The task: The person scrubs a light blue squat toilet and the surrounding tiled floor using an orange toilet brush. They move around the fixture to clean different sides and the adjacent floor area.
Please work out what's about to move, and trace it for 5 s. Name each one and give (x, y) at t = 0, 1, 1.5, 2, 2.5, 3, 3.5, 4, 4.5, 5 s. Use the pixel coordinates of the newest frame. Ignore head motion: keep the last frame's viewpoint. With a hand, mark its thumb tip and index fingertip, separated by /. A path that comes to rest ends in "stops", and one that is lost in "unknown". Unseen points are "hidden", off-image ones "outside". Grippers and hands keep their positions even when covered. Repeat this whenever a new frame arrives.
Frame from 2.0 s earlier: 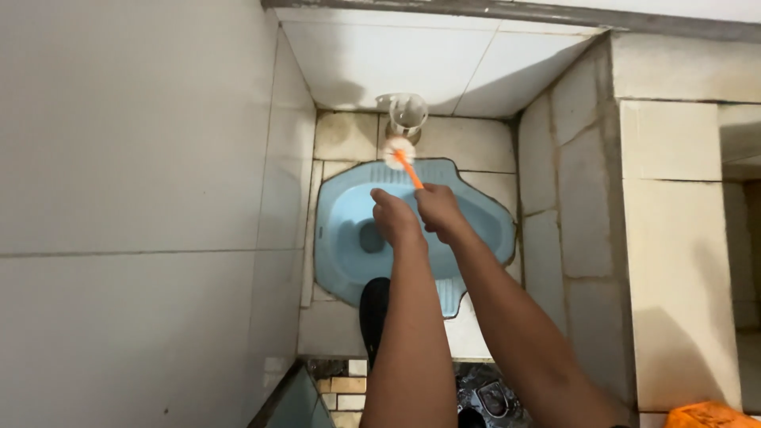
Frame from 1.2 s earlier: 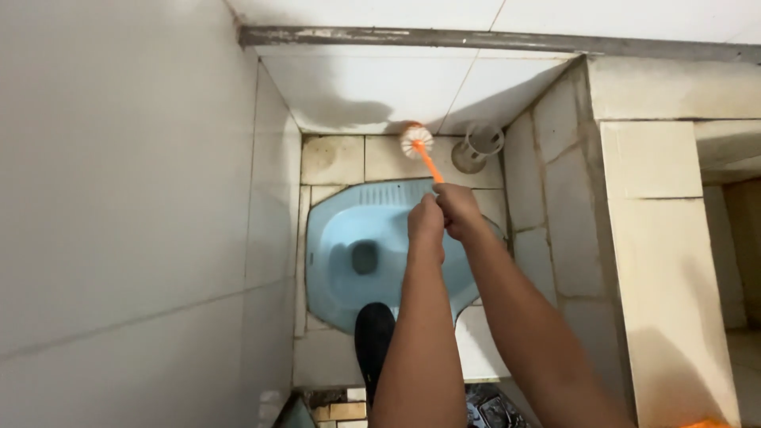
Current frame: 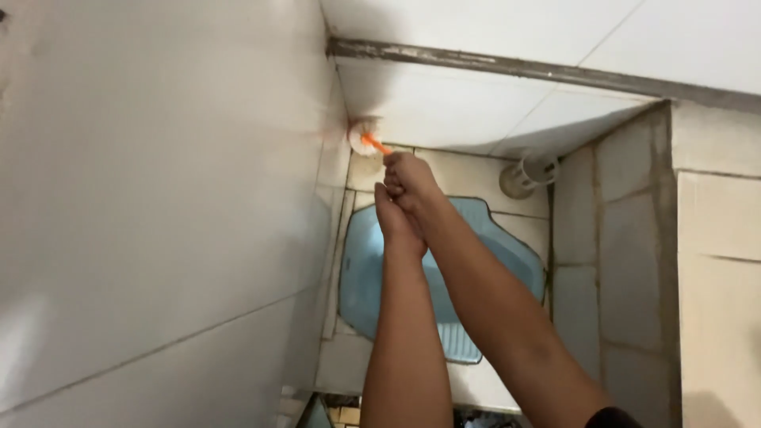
orange toilet brush: (375, 144) (393, 146) (409, 157) (398, 136) (408, 140) (412, 139) (423, 127) (452, 132) (446, 143) (465, 143)
left hand: (377, 191)/(408, 178) (380, 193)/(403, 197) (396, 191)/(416, 197) (395, 190)/(416, 201) (393, 185)/(408, 196) (400, 180)/(413, 191) (413, 169)/(430, 179) (422, 170)/(446, 177) (429, 178)/(451, 188) (435, 172)/(444, 185)
right hand: (387, 159)/(388, 161) (417, 164)/(415, 167) (433, 173)/(426, 174) (441, 164)/(428, 167) (447, 158)/(436, 161) (455, 152)/(443, 157) (460, 158)/(448, 160) (484, 174)/(471, 174) (476, 171)/(467, 173) (492, 179)/(480, 178)

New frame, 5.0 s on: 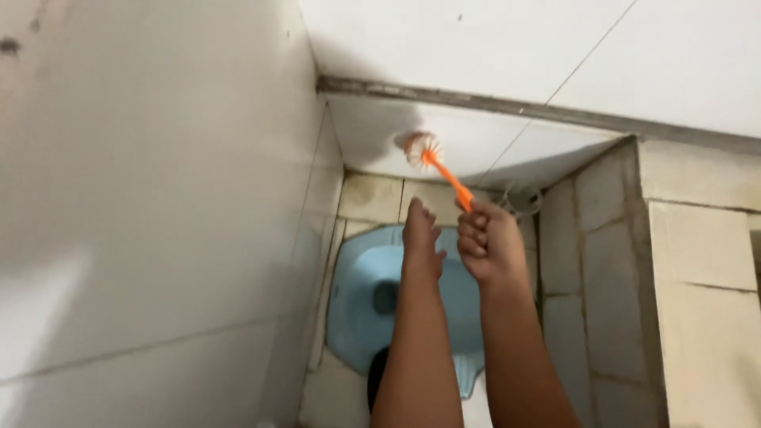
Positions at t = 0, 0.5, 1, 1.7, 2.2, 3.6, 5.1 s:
orange toilet brush: (441, 170) (453, 166) (455, 171) (450, 193) (475, 170) (397, 139) (342, 165)
left hand: (415, 199)/(426, 210) (419, 201)/(432, 213) (428, 195)/(444, 206) (418, 202)/(434, 208) (429, 206)/(439, 212) (413, 217)/(424, 220) (352, 224)/(393, 214)
right hand: (469, 203)/(458, 203) (489, 191)/(473, 191) (484, 196)/(472, 196) (476, 210)/(467, 213) (516, 211)/(520, 226) (432, 152)/(417, 158) (378, 200)/(371, 198)

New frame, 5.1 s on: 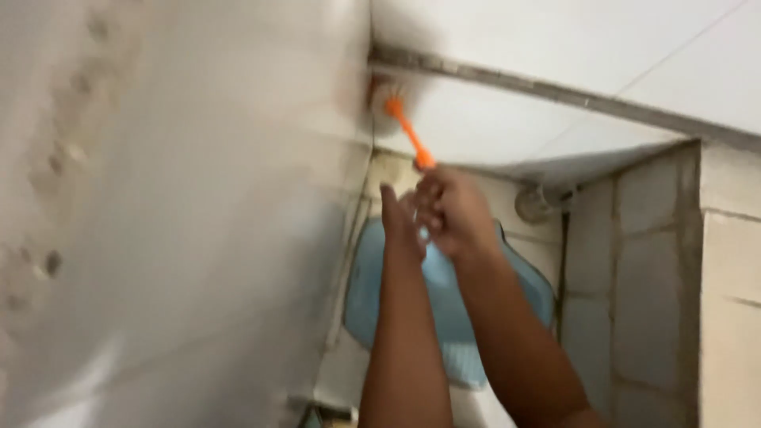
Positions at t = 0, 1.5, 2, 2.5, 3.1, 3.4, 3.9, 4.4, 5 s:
orange toilet brush: (404, 124) (438, 120) (417, 160) (454, 131) (471, 145) (449, 153) (480, 143) (447, 170) (469, 155)
left hand: (387, 190)/(425, 191) (403, 183)/(418, 193) (398, 180)/(430, 194) (408, 172)/(423, 185) (417, 169)/(424, 180) (422, 172)/(430, 185) (417, 173)/(423, 186) (433, 168)/(445, 182) (438, 177)/(441, 189)
right hand: (432, 164)/(423, 162) (476, 175)/(470, 175) (429, 175)/(428, 178) (493, 166)/(474, 166) (499, 181)/(484, 179) (478, 176)/(467, 176) (516, 183)/(497, 180) (456, 188)/(457, 188) (492, 188)/(485, 185)

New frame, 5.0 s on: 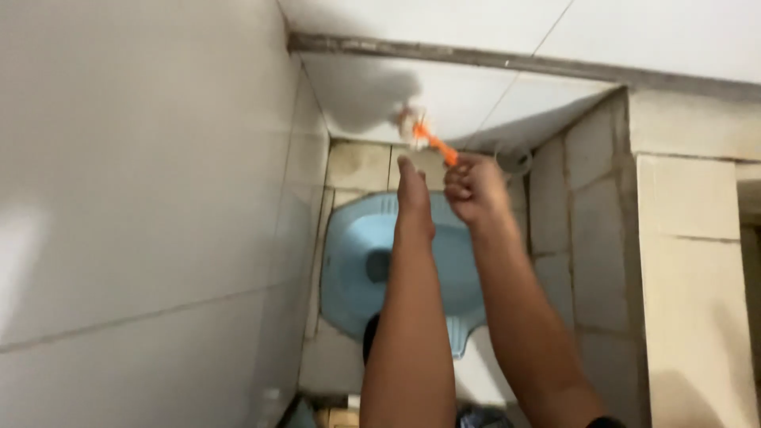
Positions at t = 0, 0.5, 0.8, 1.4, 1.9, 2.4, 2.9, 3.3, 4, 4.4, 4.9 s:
orange toilet brush: (430, 139) (474, 141) (442, 176) (474, 186) (491, 218) (496, 212) (467, 195) (471, 227) (422, 212) (423, 217) (418, 222)
clear plastic brush holder: (511, 162) (511, 162) (511, 162) (511, 162) (511, 162) (511, 162) (453, 150) (411, 159) stops
left hand: (403, 170)/(414, 178) (405, 171)/(415, 182) (407, 168)/(421, 180) (425, 177)/(437, 191) (420, 202)/(427, 212) (455, 213)/(458, 222) (453, 221)/(467, 237) (433, 237)/(441, 253) (413, 245)/(426, 257) stops
right hand: (462, 168)/(454, 167) (514, 181)/(502, 179) (463, 188)/(455, 189) (494, 201)/(489, 201) (490, 266)/(493, 257) (490, 251)/(498, 241) (472, 240)/(481, 225) (467, 274)/(470, 270) (426, 260)/(434, 267) (421, 273)/(433, 277) (418, 274)/(425, 277)

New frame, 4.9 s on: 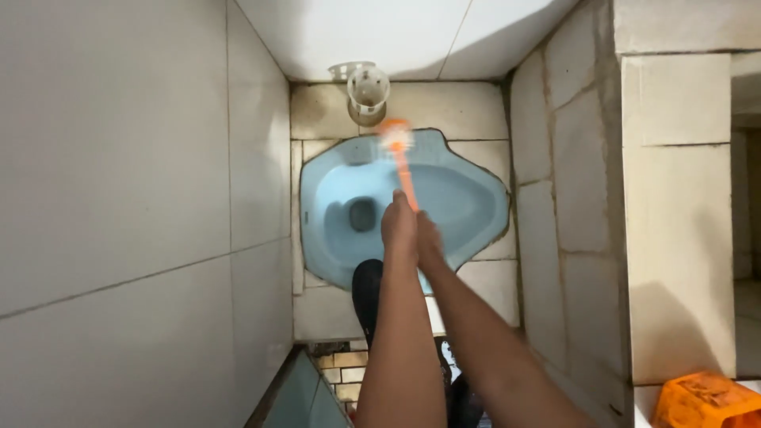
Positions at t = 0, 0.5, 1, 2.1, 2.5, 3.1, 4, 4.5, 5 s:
orange toilet brush: (402, 165) (402, 156) (378, 164) (393, 164) (381, 164) (386, 167) (389, 167) (401, 161) (415, 159)
left hand: (396, 190)/(411, 204) (401, 186)/(411, 194) (398, 191)/(409, 200) (403, 190)/(414, 202) (420, 184)/(411, 191) (416, 193)/(412, 200) (418, 198)/(414, 207) (425, 191)/(415, 198) (420, 189)/(407, 196)
right hand: (406, 220)/(415, 221) (411, 222)/(418, 222) (410, 215)/(418, 218) (401, 230)/(410, 229) (426, 216)/(429, 220) (391, 225)/(415, 206) (419, 191)/(413, 194) (426, 193)/(417, 198) (422, 241)/(417, 202)

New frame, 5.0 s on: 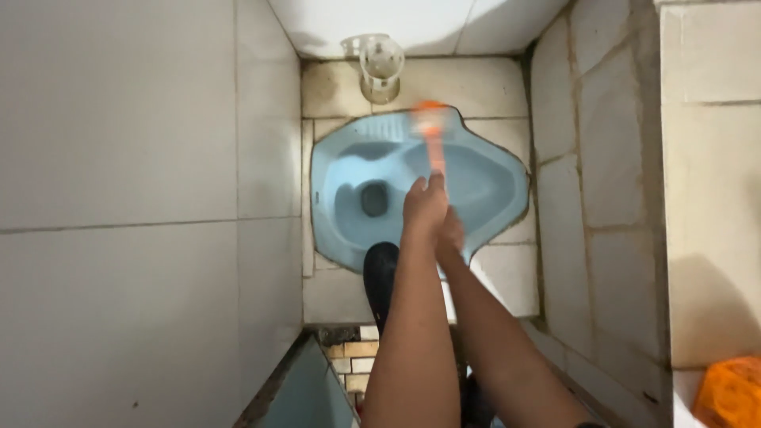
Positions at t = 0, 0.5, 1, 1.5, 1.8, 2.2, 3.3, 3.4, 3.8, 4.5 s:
orange toilet brush: (434, 145) (443, 146) (496, 190) (506, 184) (516, 208) (515, 220) (550, 107) (562, 88) (555, 95) (539, 133)
left hand: (438, 177)/(424, 184) (443, 177)/(427, 182) (475, 193)/(465, 200) (502, 202)/(481, 206) (523, 204)/(498, 206) (518, 211)/(501, 215) (577, 171)/(547, 189) (581, 163)/(549, 180) (568, 170)/(538, 180) (566, 176)/(536, 186)
right hand: (440, 231)/(436, 191) (429, 219)/(439, 199) (492, 246)/(493, 251) (502, 238)/(504, 242) (511, 262)/(513, 269) (508, 274)/(509, 281) (549, 172)/(542, 190) (546, 172)/(540, 187) (539, 182)/(536, 188) (535, 175)/(532, 187)

